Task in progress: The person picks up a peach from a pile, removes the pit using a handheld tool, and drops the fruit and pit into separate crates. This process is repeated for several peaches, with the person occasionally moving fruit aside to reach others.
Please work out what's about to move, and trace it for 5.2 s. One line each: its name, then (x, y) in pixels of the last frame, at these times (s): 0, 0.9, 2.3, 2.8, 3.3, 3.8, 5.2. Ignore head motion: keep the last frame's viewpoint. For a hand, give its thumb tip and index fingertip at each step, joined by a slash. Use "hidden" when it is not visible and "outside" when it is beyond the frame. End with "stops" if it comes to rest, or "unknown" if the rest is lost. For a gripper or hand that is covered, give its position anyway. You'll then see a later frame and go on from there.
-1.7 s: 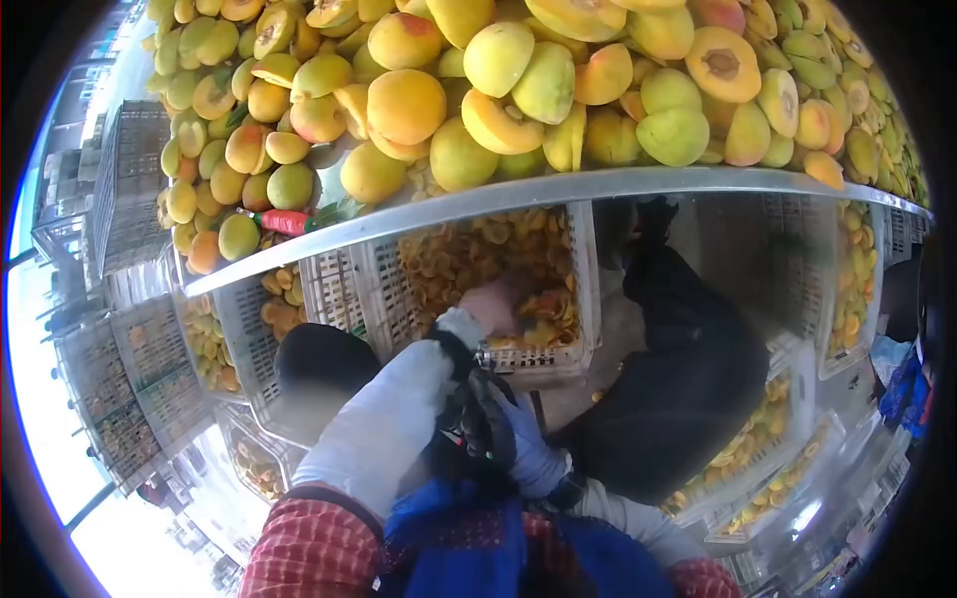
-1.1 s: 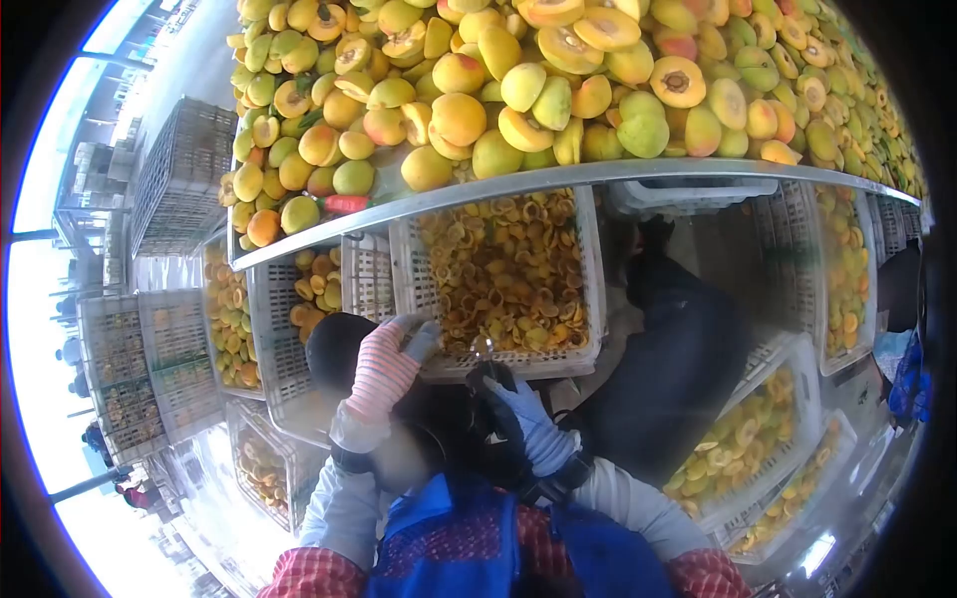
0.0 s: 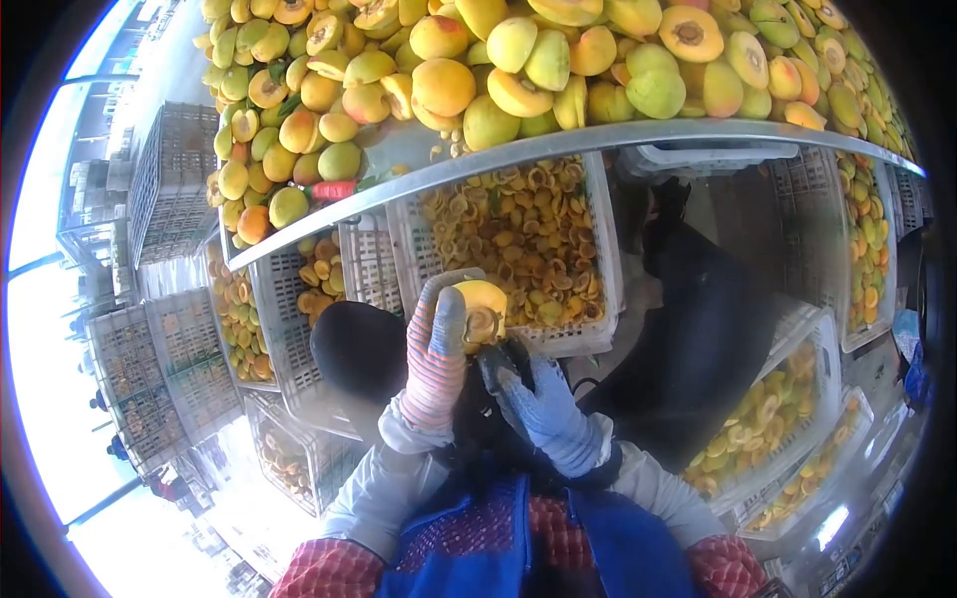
metal pitting tool with dark handle: (490, 344) (478, 378) (483, 416) (494, 368) (505, 327) (472, 336) (457, 407)
yellow peach half: (478, 311) (461, 352) (477, 368) (305, 369) hidden hidden hidden
yellow-green peach half: (339, 161) (339, 161) (339, 161) (339, 161) (386, 220) (459, 307) (466, 361)
left hand: (453, 293)/(473, 278) (418, 349)/(445, 321) (486, 365)/(498, 346) (268, 366)/(285, 342) (363, 150)/(331, 157) (430, 295)/(447, 268) (446, 347)/(472, 344)
right hand: (491, 374)/(486, 352) (475, 405)/(485, 370) (503, 390)/(488, 446) (514, 359)/(498, 406) (518, 332)/(494, 362) (475, 371)/(476, 335) (476, 387)/(465, 437)

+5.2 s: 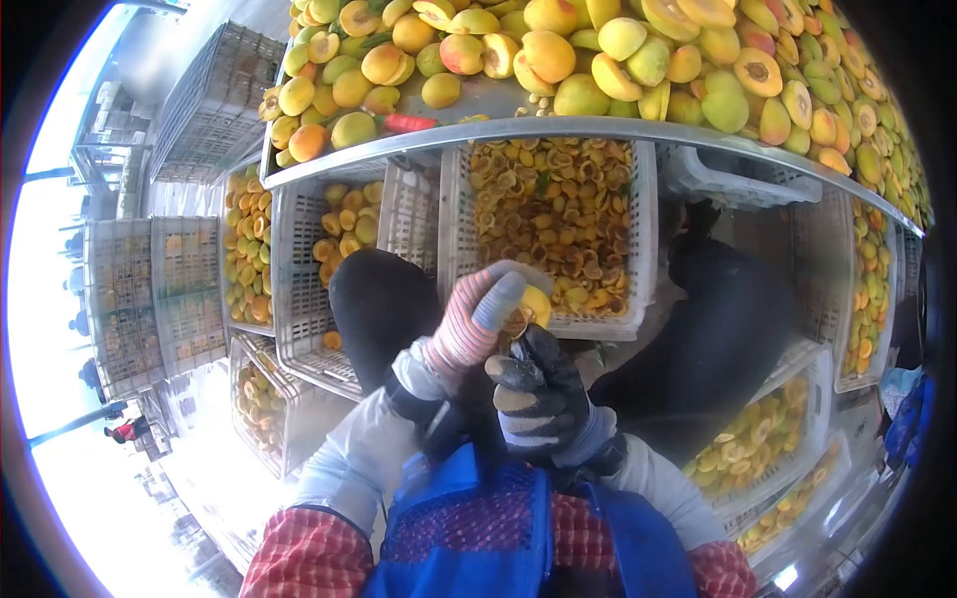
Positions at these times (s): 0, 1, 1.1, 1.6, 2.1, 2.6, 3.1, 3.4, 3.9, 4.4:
metal pitting tool with dark handle: (519, 344) (552, 272) (562, 257) (524, 317) (560, 320) (553, 263) (563, 254) (527, 291) (532, 316) (532, 323)
small yellow peach half: (441, 90) (467, 69) (501, 115) (545, 266) (519, 299) hidden hidden hidden hidden hidden
yellow peach half: (381, 100) (381, 100) (381, 100) (381, 100) (381, 100) (406, 123) (440, 157) (528, 258) (533, 278) (534, 289)
left hand: (520, 279)/(539, 285) (480, 82)/(454, 67) (495, 130)/(491, 110) (515, 243)/(536, 242) (506, 270)/(525, 278) (408, 91)/(374, 91) (435, 155)/(430, 124) (510, 234)/(528, 229) (511, 258)/(527, 248) (550, 271)/(552, 270)
right hand: (538, 329)/(526, 374) (564, 291)/(537, 308) (573, 287)/(542, 284) (514, 349)/(513, 322) (581, 303)/(561, 351) (564, 274)/(532, 304) (574, 278)/(541, 282) (530, 317)/(520, 299) (532, 334)/(539, 301) (543, 342)/(514, 338)

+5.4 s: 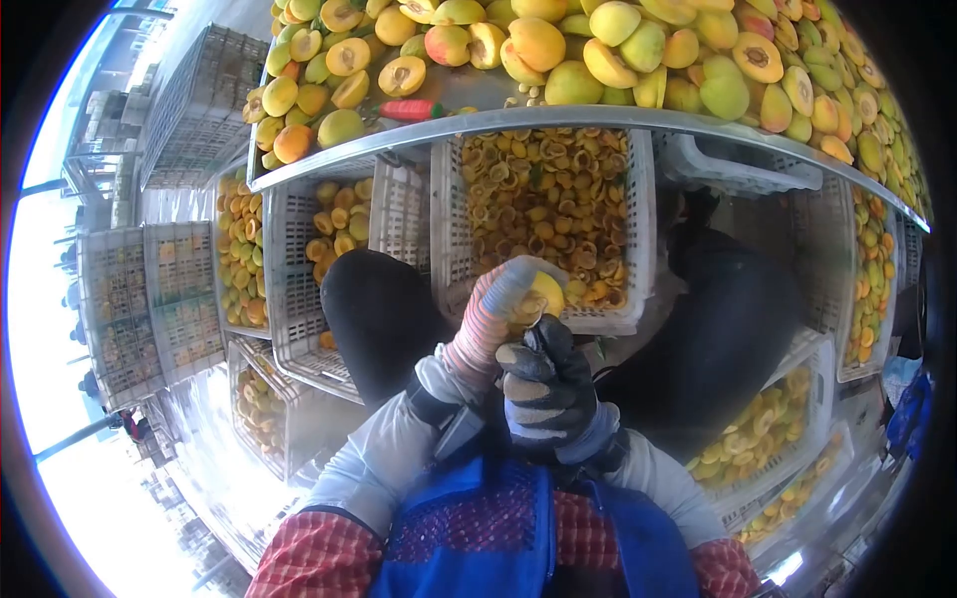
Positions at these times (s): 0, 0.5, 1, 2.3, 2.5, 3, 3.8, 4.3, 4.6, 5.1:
metal pitting tool with dark handle: (534, 332) (541, 297) (544, 265) (531, 310) (522, 308) (516, 336) (505, 344) (537, 364) (522, 308) (522, 296)
yellow peach half: (538, 296) (307, 250) hidden hidden hidden hidden hidden hidden hidden hidden
orange-yellow peach half: (402, 76) (402, 76) (414, 67) (531, 275) (515, 289) (530, 311) (509, 309) (513, 329) (375, 309) hidden
left hand: (521, 259)/(555, 280) (296, 237)/(277, 235) (430, 66)/(401, 55) (520, 254)/(540, 257) (527, 251)/(539, 268) (524, 273)/(546, 287) (500, 294)/(519, 286) (486, 290)/(533, 304) (321, 296)/(371, 281) (555, 468)/(532, 458)
right hand: (551, 321)/(544, 368) (558, 299)/(538, 337) (561, 276)/(531, 311) (535, 338)/(520, 315) (537, 329)/(514, 327) (533, 339)/(508, 388) (523, 341)/(504, 398) (555, 335)/(544, 403) (542, 310)/(519, 349) (526, 292)/(509, 327)

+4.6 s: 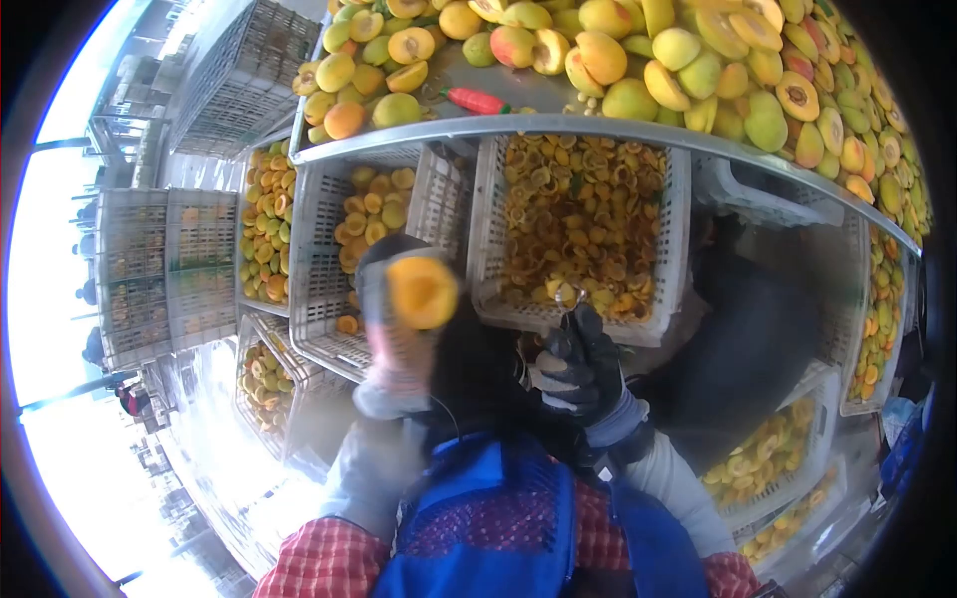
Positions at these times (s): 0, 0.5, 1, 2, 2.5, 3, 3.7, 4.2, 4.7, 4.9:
metal pitting tool with dark handle: (570, 305) (562, 296) (568, 292) (632, 234) (597, 260) (571, 309) (578, 335) (626, 328) (575, 288) (593, 280)
orange-yellow peach half: (411, 46) (411, 46) (411, 46) (590, 210) (561, 254) (567, 275) (579, 295) (554, 298) hidden hidden
yellow peach half: (407, 76) (407, 76) (407, 76) (407, 76) (407, 76) (407, 76) (407, 76) (407, 76) (407, 76) (446, 105)
left hand: (372, 270)/(422, 263) (607, 455)/(583, 446) (650, 514)/(629, 480) (574, 217)/(593, 165) (562, 237)/(563, 227) (542, 254)/(558, 252) (598, 281)/(592, 274) (529, 263)/(556, 277) (390, 110)/(364, 110) (425, 75)/(393, 71)
right hand: (586, 310)/(565, 343) (565, 293)/(546, 326) (575, 298)/(548, 316) (612, 267)/(609, 243) (589, 302)/(578, 287) (558, 336)/(576, 306) (599, 324)/(576, 372) (631, 316)/(620, 361) (585, 295)/(563, 318) (599, 288)/(564, 308)

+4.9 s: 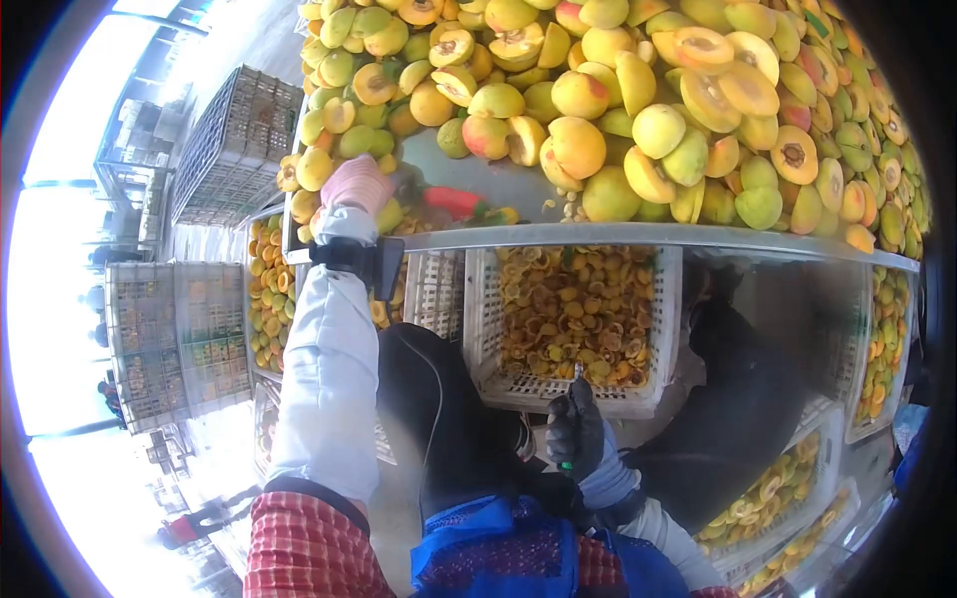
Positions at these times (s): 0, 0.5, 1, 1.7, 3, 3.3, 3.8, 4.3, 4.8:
metal pitting tool with dark handle: (579, 378) (622, 354) (544, 431) (551, 450) (569, 372) (565, 381) (587, 366) (581, 371) (558, 419)
yellow peach half: (421, 216) (574, 371) (534, 411) (551, 431) hidden hidden hidden hidden hidden
green peach half: (386, 214) (386, 214) (386, 214) (386, 214) (418, 228) (414, 264) (392, 232) (378, 210) (378, 210)
red-blushed peach half: (486, 136) (486, 136) (486, 136) (486, 136) (486, 136) (486, 136) (478, 139) (546, 320) (553, 390)
left hand: (401, 174)/(369, 169) (550, 404)/(568, 342) (517, 392)/(537, 384) (553, 421)/(560, 407) (439, 257)/(418, 199) (438, 293)/(405, 220) (479, 140)/(435, 133) (568, 319)/(561, 270) (563, 377)/(572, 369)
right hand: (585, 385)/(550, 408) (591, 392)/(586, 362) (537, 452)/(554, 422) (556, 465)/(536, 466) (580, 388)/(550, 418) (579, 393)/(546, 421) (591, 375)/(567, 398) (589, 391)/(565, 392) (553, 446)/(555, 418)

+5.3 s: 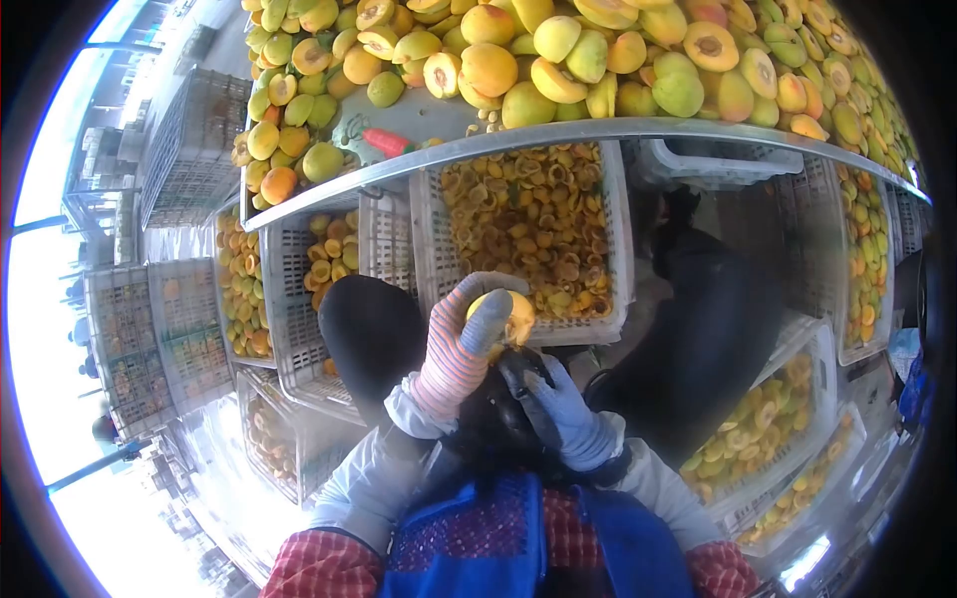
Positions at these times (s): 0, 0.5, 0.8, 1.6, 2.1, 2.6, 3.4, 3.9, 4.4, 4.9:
metal pitting tool with dark handle: (504, 350) (501, 347) (509, 363) (503, 307) (511, 284) (529, 268) (499, 294) (488, 350) (490, 346) (497, 357)
yellow peach half: hidden hidden hidden hidden hidden (442, 129) (458, 322) (474, 324) (481, 319) (486, 326)
large orange peach half: (489, 69) (489, 69) (489, 69) (489, 69) (459, 101) (427, 109) stops
left hand: (504, 296)/(517, 289) (509, 311)/(510, 290) (506, 310)/(521, 294) (321, 147)/(298, 126) (457, 57)/(451, 38) (452, 150)/(435, 100) (438, 309)/(459, 295) (438, 316)/(463, 299) (442, 313)/(467, 296) (457, 319)/(474, 303)
right hand: (516, 362)/(502, 355) (520, 350)/(504, 397) (522, 348)/(519, 395) (518, 314)/(502, 355) (517, 293)/(496, 321) (545, 282)/(506, 317) (487, 340)/(489, 316) (475, 380)/(491, 350) (484, 375)/(499, 337) (493, 381)/(497, 351)

